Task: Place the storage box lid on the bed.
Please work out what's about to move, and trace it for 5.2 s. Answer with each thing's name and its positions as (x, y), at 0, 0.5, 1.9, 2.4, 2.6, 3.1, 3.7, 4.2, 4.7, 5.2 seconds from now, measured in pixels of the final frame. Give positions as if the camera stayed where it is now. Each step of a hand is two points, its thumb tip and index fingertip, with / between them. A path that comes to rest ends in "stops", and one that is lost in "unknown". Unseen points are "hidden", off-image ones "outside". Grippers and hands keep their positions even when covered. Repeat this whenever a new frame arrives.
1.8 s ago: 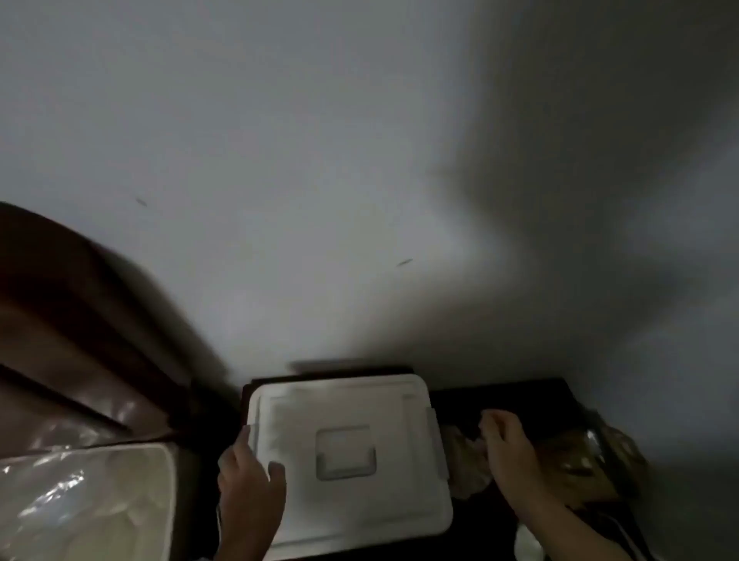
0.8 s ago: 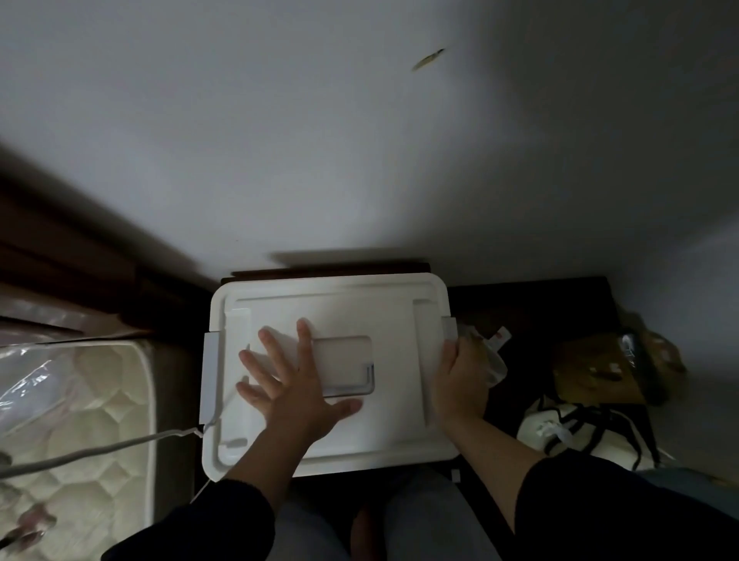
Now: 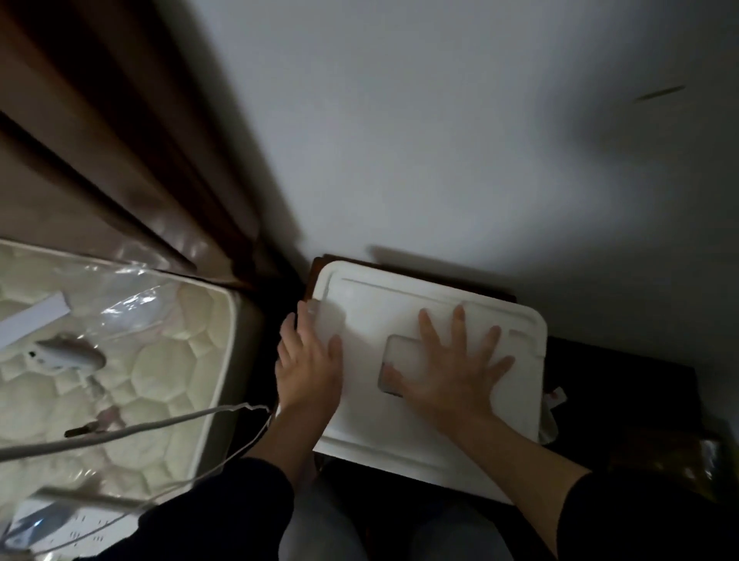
white storage box lid: (418, 372) (418, 372) (418, 385) (418, 383) (418, 384) (422, 382) outside outside outside outside
left hand: (335, 339)/(300, 307) (317, 338)/(300, 336) (359, 398)/(303, 375) (365, 400)/(303, 367) (363, 400)/(303, 367) (311, 415)/(234, 375) outside outside outside outside
right hand: (388, 367)/(427, 313) (391, 363)/(426, 310) (462, 431)/(540, 405) (471, 426)/(532, 407) (471, 428)/(532, 408) (500, 437)/(584, 411) outside/(104, 457) unknown

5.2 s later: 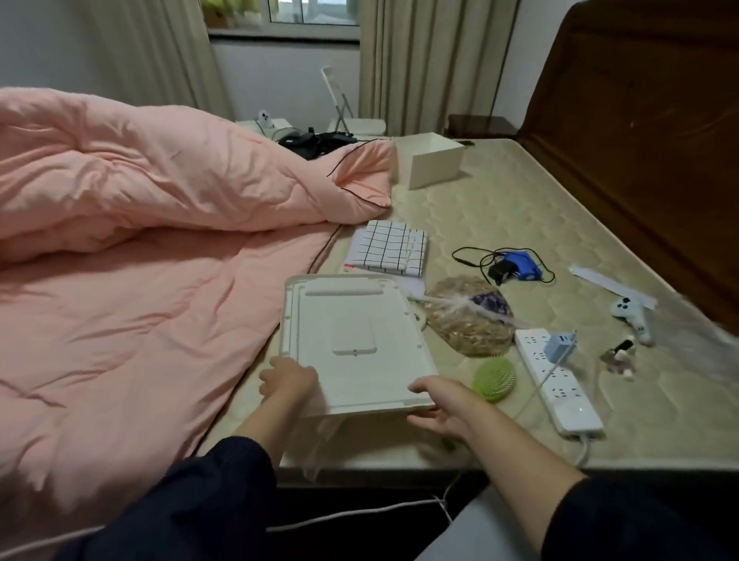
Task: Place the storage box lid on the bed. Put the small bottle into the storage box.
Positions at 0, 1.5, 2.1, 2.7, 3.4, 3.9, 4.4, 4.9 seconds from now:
white storage box lid: (352, 339) (480, 316) (480, 316) hidden hidden hidden hidden hidden
pink nail polish bottle with white cap: (625, 369) (625, 373) (678, 411) outside outside outside outside hidden
small nail polish bottle with white cap: (613, 361) (608, 359) (596, 363) outside outside outside outside outside
left hand: (307, 373)/(275, 365) (631, 355)/(623, 345) (623, 357)/(613, 357) outside outside outside outside outside
right hand: (407, 395)/(414, 389) (632, 378)/(629, 354) (676, 402)/(681, 402) outside outside outside outside outside

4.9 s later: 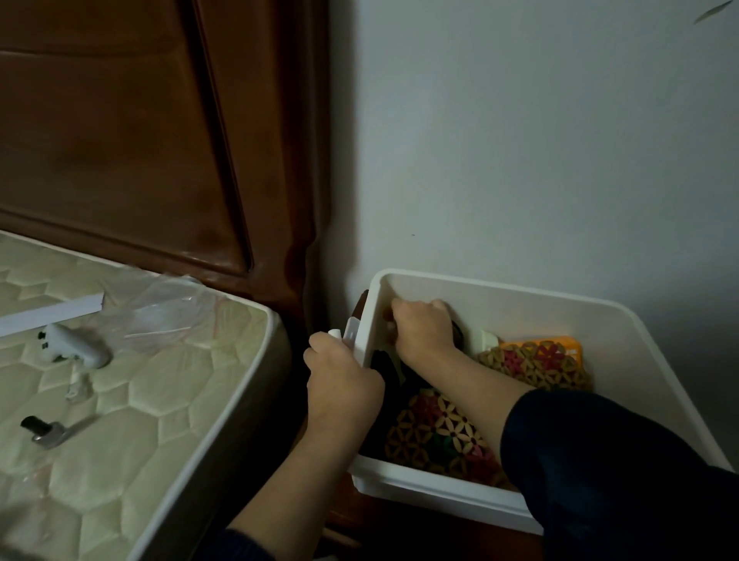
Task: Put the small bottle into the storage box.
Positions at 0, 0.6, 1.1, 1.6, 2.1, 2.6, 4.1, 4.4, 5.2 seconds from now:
small nail polish bottle with white cap: (335, 337) (336, 337) (338, 326) (356, 330) (396, 318) hidden hidden hidden hidden
left hand: (370, 369)/(339, 342) (364, 373)/(340, 343) (364, 339)/(339, 329) (366, 339)/(353, 317) (358, 335)/(347, 311) (355, 331)/(356, 322) (354, 331)/(359, 332) stops
right hand: (402, 322)/(395, 323) (401, 325)/(397, 336) (386, 287)/(379, 274) (358, 333)/(350, 318) (391, 313)/(400, 308) (402, 328)/(402, 326) (387, 317)/(369, 325) (383, 322)/(357, 328) (388, 310)/(369, 322)

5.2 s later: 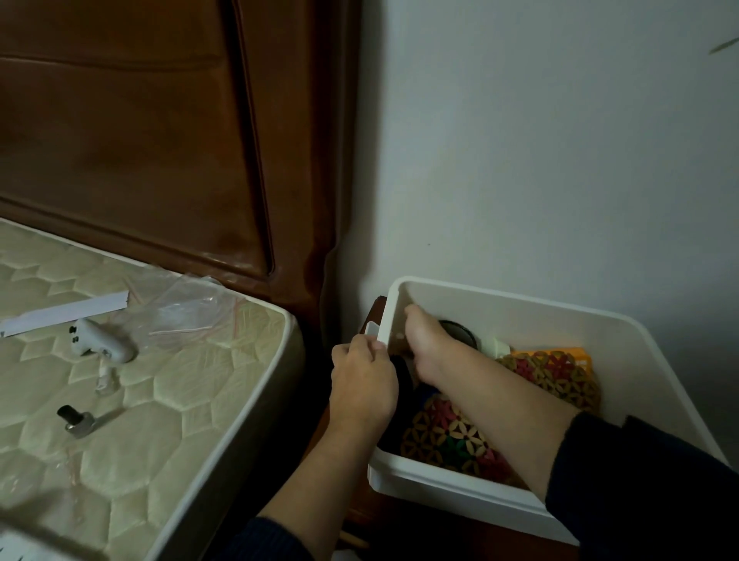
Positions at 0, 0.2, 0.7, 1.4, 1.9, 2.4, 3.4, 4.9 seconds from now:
nail polish bottle with black cap: (76, 421) (76, 421) (76, 421) (76, 419) (55, 437) (53, 438) (374, 329) hidden
small clear bottle with white cap: (105, 377) (105, 377) (105, 377) (105, 377) (97, 385) (144, 398) hidden hidden
left hand: (374, 336)/(374, 332) (368, 337)/(350, 328) (96, 433)/(110, 451) (89, 418)/(74, 417) (69, 427)/(80, 427) (66, 426)/(79, 427) (394, 351)/(380, 333) (384, 324)/(371, 315)
right hand: (406, 314)/(388, 325) (425, 280)/(409, 298) (188, 310)/(210, 361) (158, 404)/(136, 381) (117, 411)/(82, 390) (144, 401)/(132, 380) (403, 283)/(408, 290) (413, 326)/(411, 324)

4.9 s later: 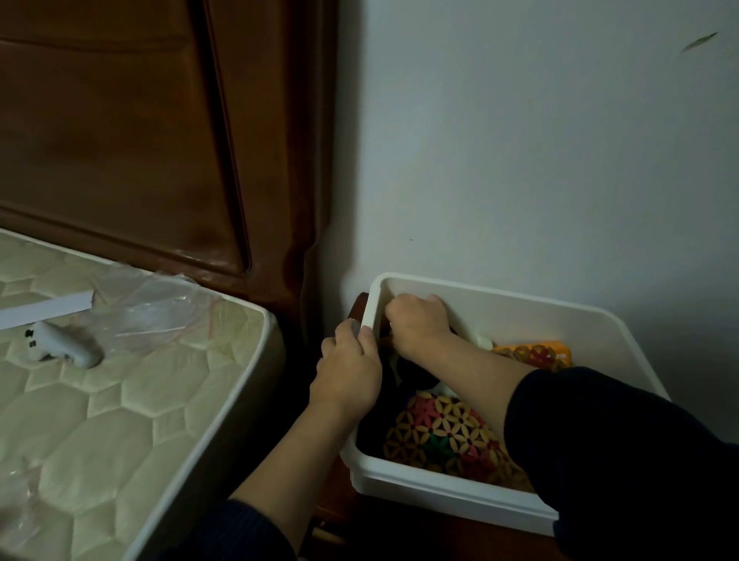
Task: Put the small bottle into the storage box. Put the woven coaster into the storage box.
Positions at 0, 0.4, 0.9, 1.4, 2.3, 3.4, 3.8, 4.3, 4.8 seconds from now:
woven flower-pattern coaster: (433, 441) (433, 441) (433, 441) (433, 441) (433, 441) (433, 441) (452, 431) (469, 434) (465, 362)
woven flower-pattern coaster: (507, 406) (507, 406) (507, 406) (507, 406) (507, 406) (507, 406) (505, 397) (531, 384) (635, 376)
left hand: (365, 323)/(352, 314) (364, 324)/(351, 314) (364, 322)/(354, 317) (363, 323)/(354, 321) (362, 322)/(354, 320) (420, 400)/(425, 373) (430, 426)/(416, 379) (438, 403)/(428, 407) (424, 315)/(412, 320)
right hand: (394, 325)/(392, 323) (395, 323)/(393, 330) (409, 276)/(414, 293) (388, 324)/(391, 322) (388, 348)/(395, 347) (507, 434)/(516, 397) (473, 444)/(507, 373) (521, 411)/(518, 397) (661, 378)/(662, 361)

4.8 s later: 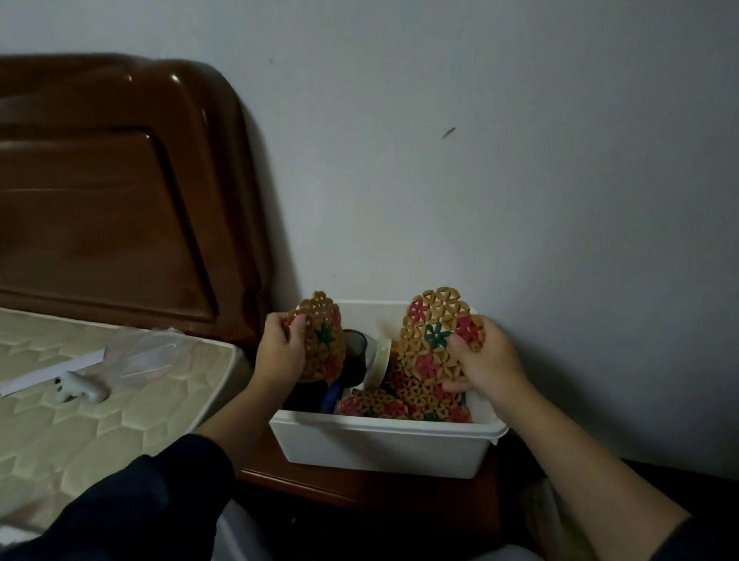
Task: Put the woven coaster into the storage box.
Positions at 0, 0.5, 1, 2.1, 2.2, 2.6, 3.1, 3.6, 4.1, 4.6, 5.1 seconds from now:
woven flower-pattern coaster: (438, 335) (375, 365) (374, 349) (359, 358) (361, 355) (363, 348) (360, 349) (359, 349) (338, 331) (330, 330) (347, 325)
woven flower-pattern coaster: (372, 406) (372, 406) (372, 406) (372, 406) (372, 406) (372, 406) (372, 406) (372, 406) (372, 406) (365, 405) (373, 365)
left hand: (298, 315)/(296, 321) (312, 320)/(326, 328) (324, 311)/(357, 320) (336, 348)/(342, 330) (336, 347)/(342, 332) (339, 347)/(348, 337) (340, 351)/(346, 333) (336, 349)/(341, 330) (319, 335)/(321, 321) (311, 335)/(310, 319) (342, 350)/(346, 330)
right hand: (450, 333)/(451, 323) (401, 342)/(392, 335) (396, 329)/(389, 326) (388, 337)/(383, 322) (391, 338)/(384, 327) (393, 333)/(393, 327) (384, 341)/(389, 315) (391, 338)/(390, 318) (376, 410)/(401, 407) (382, 401)/(388, 402) (391, 338)/(391, 327)

